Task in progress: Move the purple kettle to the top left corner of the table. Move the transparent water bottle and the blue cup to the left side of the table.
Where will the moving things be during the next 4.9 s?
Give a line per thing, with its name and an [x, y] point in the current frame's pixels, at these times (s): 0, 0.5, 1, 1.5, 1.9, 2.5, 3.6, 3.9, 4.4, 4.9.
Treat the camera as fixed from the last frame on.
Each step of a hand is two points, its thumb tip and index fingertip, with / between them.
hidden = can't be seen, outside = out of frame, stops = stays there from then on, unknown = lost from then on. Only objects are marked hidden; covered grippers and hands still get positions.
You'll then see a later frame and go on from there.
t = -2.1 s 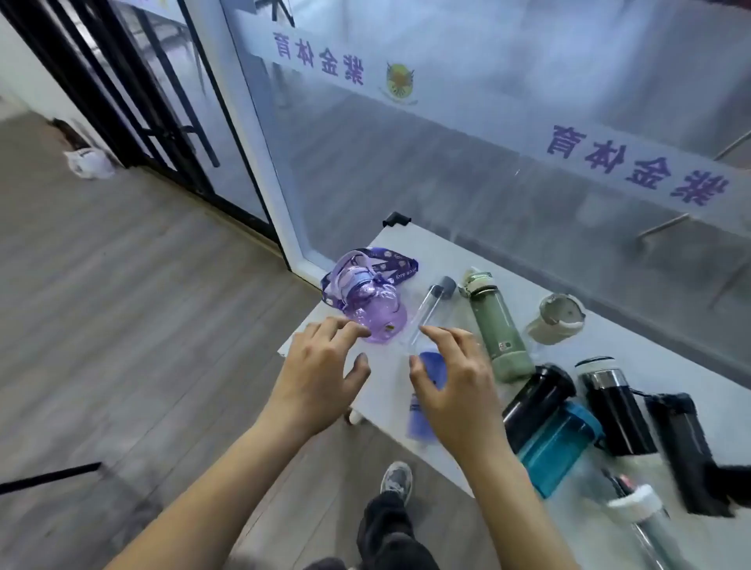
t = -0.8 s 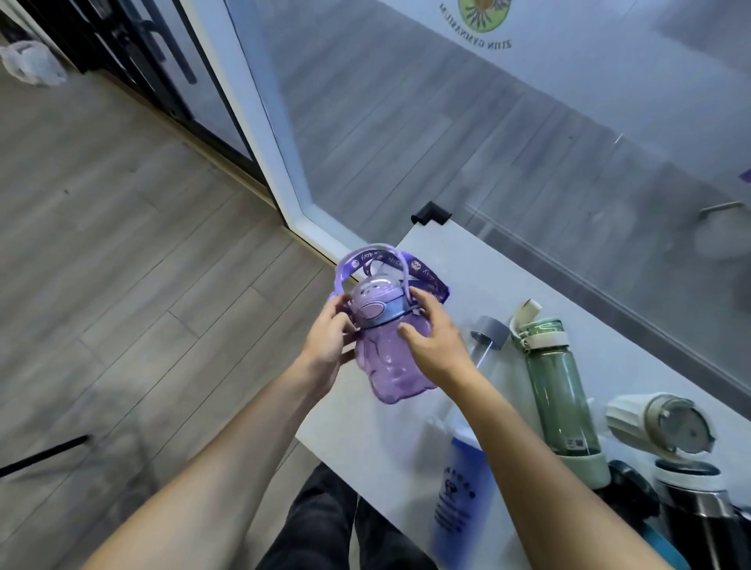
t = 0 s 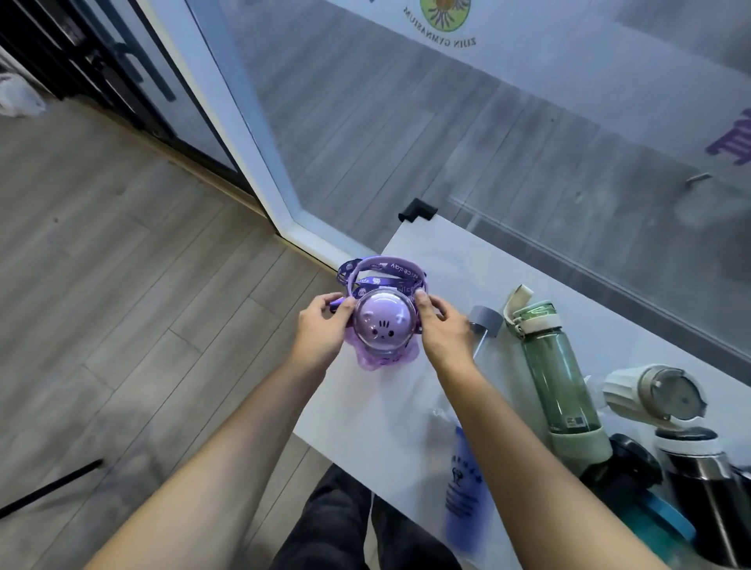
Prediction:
purple bear-shaped kettle with strap: [384, 323] [419, 278] [456, 231] [447, 226] stops
transparent bottle with gray cap: [476, 343] [476, 343] [476, 343] [476, 343] [476, 343] [473, 361] [531, 299] [542, 297] stops
blue cup with white lid: [467, 488] [467, 488] [467, 488] [467, 488] [467, 488] [467, 488] [467, 488] [467, 488] [474, 444] [532, 381]
left hand: [350, 297]/[351, 299] [399, 242]/[401, 245] [442, 198]/[442, 197] [431, 188]/[429, 193] [412, 215]/[408, 225] [468, 368]/[454, 338] [499, 324]/[500, 280] [457, 370]/[454, 335] [454, 387]/[466, 383] [541, 323]/[565, 263]
right hand: [420, 291]/[415, 300] [454, 266]/[439, 273] [494, 220]/[476, 230] [482, 211]/[466, 219] [504, 240]/[491, 245] [484, 353]/[486, 351] [520, 347]/[537, 321] [461, 414]/[495, 391] [469, 405]/[502, 385] [502, 397]/[550, 352]

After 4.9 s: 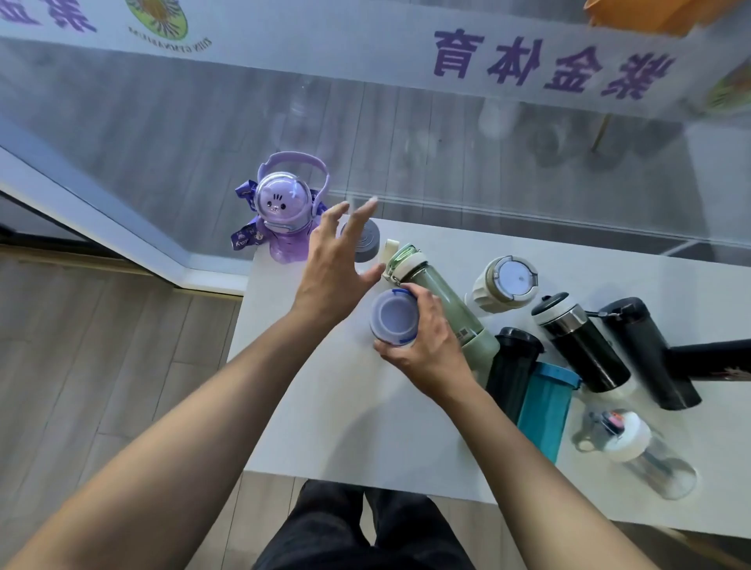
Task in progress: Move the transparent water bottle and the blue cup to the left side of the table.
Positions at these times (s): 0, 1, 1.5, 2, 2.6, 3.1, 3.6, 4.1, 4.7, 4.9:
transparent bottle with gray cap: [363, 244] [363, 244] [363, 244] [363, 244] [363, 244] [368, 222] [377, 213] stops
blue cup with white lid: [395, 319] [402, 315] [395, 314] [397, 312] [395, 290] [416, 226] [440, 211] [440, 215] stops
green bottle with loop: [447, 308] [436, 298] [427, 310] [437, 343] [442, 359] stops
left hand: [380, 267]/[373, 208] [406, 309]/[404, 269] [397, 343]/[404, 294] [401, 338]/[407, 291] [369, 262]/[369, 214] [363, 221]/[377, 183] [372, 217]/[386, 175] [371, 218]/[384, 174] [372, 223]/[388, 167] [380, 229]/[393, 173]
right hand: [375, 343]/[401, 287] [452, 342]/[470, 309] [435, 357]/[462, 335] [429, 382]/[469, 373] [380, 313]/[409, 265] [410, 246]/[432, 197] [428, 230]/[455, 187] [429, 233]/[457, 190] [471, 243]/[522, 189] [500, 267]/[545, 222]

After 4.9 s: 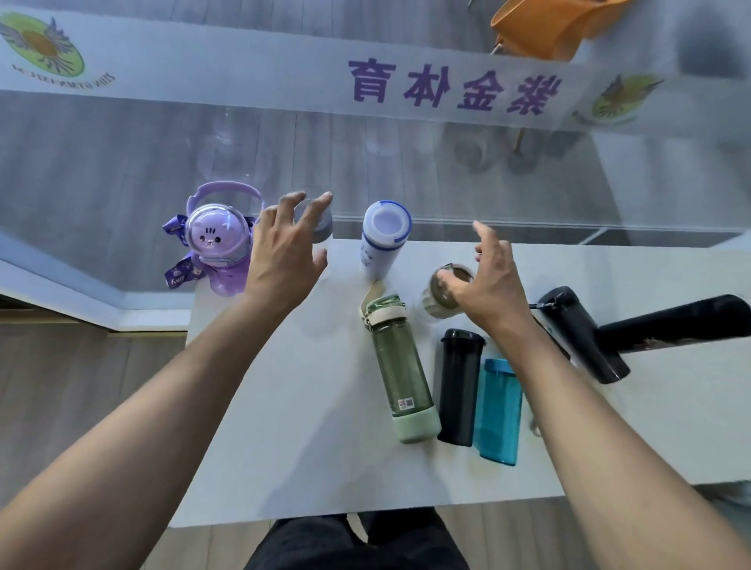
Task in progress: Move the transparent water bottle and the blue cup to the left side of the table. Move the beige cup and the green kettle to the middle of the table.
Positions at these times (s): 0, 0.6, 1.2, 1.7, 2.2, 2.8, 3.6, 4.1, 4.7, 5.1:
beige cup: [447, 291] [457, 284] [450, 238] stops
green bottle with loop: [400, 368] [400, 368] [400, 368] [400, 368] [401, 368] [413, 362] [465, 333] [565, 249] [547, 230] [546, 230]
left hand: [322, 253]/[327, 198] [399, 287]/[403, 235] [399, 293]/[400, 236] [395, 288]/[399, 235] [382, 341]/[374, 311] [379, 345]/[378, 316] [422, 335]/[453, 305] [511, 270]/[555, 228] [518, 260]/[546, 216] [523, 264]/[557, 212]
right hand: [442, 276]/[476, 230] [447, 304]/[455, 254] [441, 259]/[455, 216] [439, 256]/[462, 203] [422, 326]/[421, 303] [408, 333]/[426, 307] [469, 343]/[490, 293] [568, 261]/[600, 211] [552, 240]/[570, 199] [547, 239]/[565, 198]

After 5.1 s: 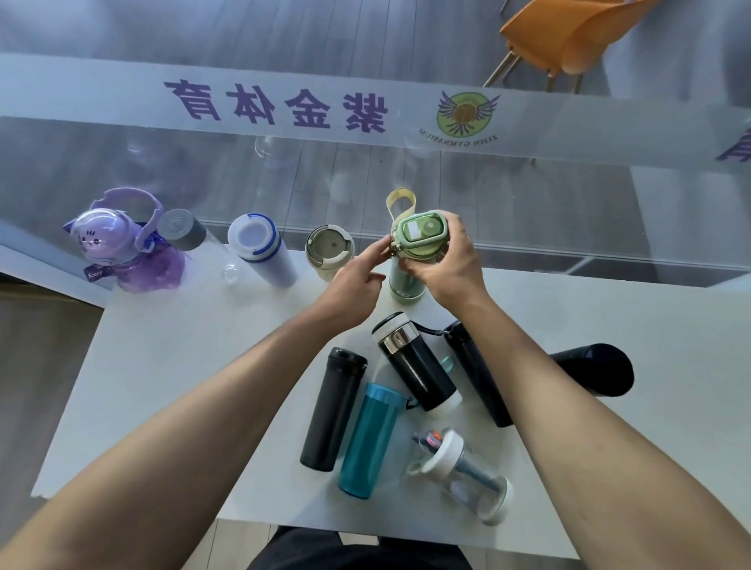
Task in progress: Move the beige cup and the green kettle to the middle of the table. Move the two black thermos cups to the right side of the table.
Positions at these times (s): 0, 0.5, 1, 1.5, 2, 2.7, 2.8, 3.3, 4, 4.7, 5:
tall black thermos with gold print: [593, 369] [593, 369] [593, 369] [564, 361] [542, 302] [504, 263] stops
black thermos with wrist strap: [479, 373] [479, 373] [479, 373] [479, 373] [479, 373] [479, 373] [479, 373] [479, 373] [537, 364] [583, 327] [581, 283]
left hand: [367, 287]/[403, 236] [369, 294]/[380, 246] [404, 387]/[420, 355] [514, 394]/[546, 355] [513, 346]/[540, 294] [484, 308]/[501, 251] [486, 309]/[501, 252] [459, 333]/[461, 299] [494, 358]/[505, 322] [547, 362]/[567, 317] [548, 323]/[565, 280]
right hand: [399, 263]/[429, 221] [419, 278]/[463, 229] [464, 395]/[465, 371] [556, 397]/[603, 374] [541, 324]/[565, 297] [504, 278]/[519, 242] [505, 277]/[519, 241] [500, 333]/[511, 308] [527, 378]/[540, 348] [571, 348]/[596, 322] [575, 309]/[586, 279]

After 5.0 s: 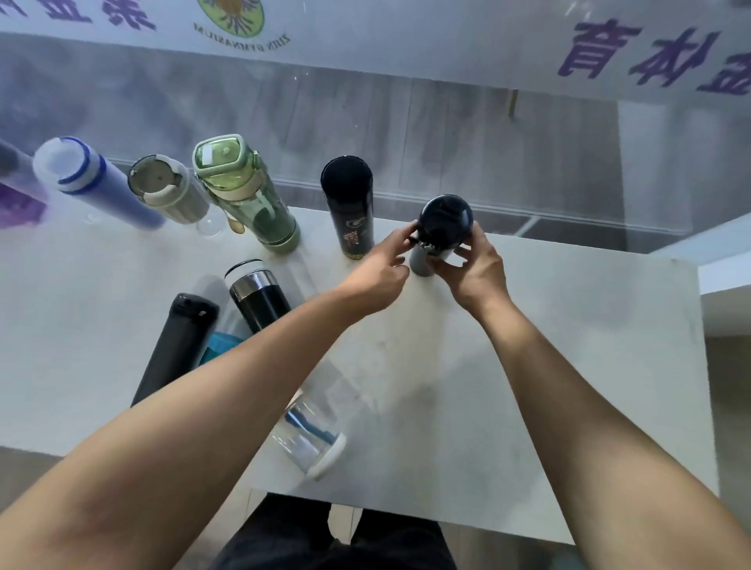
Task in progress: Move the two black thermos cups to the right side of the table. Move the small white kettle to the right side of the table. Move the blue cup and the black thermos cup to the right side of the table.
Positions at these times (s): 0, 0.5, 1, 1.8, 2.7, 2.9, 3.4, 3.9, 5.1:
small clear kettle with white lid: [307, 437] [307, 437] [307, 437] [309, 418] [441, 375] [480, 344] [514, 254] [514, 242] [512, 247]
left hand: [393, 275]/[420, 228] [398, 266]/[420, 215] [255, 347]/[266, 319] [245, 430]/[266, 398] [394, 423]/[413, 385] [445, 395]/[456, 352] [484, 304]/[493, 263] [490, 284]/[496, 241] [223, 397]/[188, 352]
right hand: [431, 262]/[447, 229] [430, 253]/[452, 220] [354, 327]/[367, 306] [261, 433]/[299, 391] [431, 416]/[466, 364] [474, 380]/[506, 330] [507, 286]/[536, 242] [514, 272]/[546, 227] [268, 359]/[271, 338]

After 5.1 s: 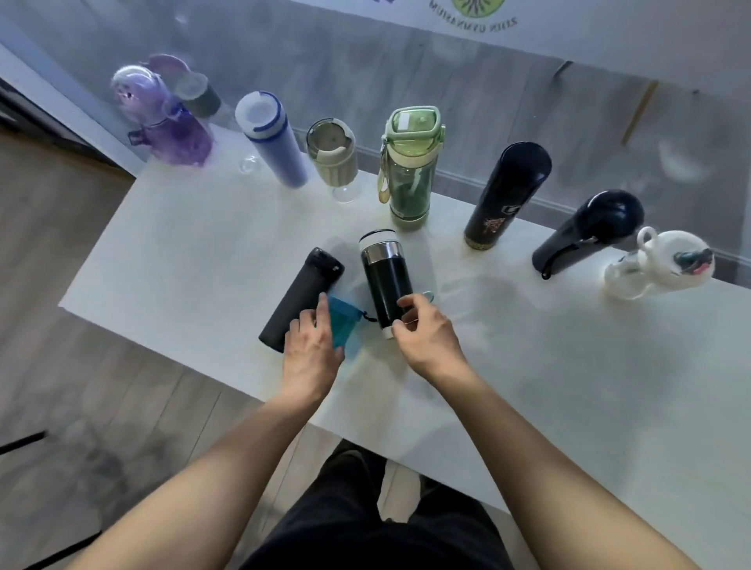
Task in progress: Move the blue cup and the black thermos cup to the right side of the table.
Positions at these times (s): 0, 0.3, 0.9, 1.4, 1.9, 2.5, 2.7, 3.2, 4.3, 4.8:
teal blue cup: [334, 329] [329, 341] [349, 323] [430, 320] [611, 367] [745, 300] [749, 292] outside stops
black thermos with silver band: [387, 281] [387, 281] [387, 281] [387, 281] [387, 281] [387, 281] [387, 281] [426, 280] [567, 388] outside
left hand: [342, 347]/[320, 299] [342, 360]/[317, 323] [362, 355]/[330, 305] [431, 358]/[421, 299] [564, 383]/[589, 342] [520, 331]/[513, 293] [498, 323]/[484, 284] [462, 318]/[452, 282] [539, 444]/[529, 383] [703, 456]/[719, 428]
right hand: [396, 320]/[398, 302] [383, 327]/[390, 309] [356, 329]/[384, 294] [420, 336]/[458, 291] [592, 385]/[651, 349] [739, 318]/outside [744, 308]/outside outside [578, 385]/[626, 352] [742, 463]/outside

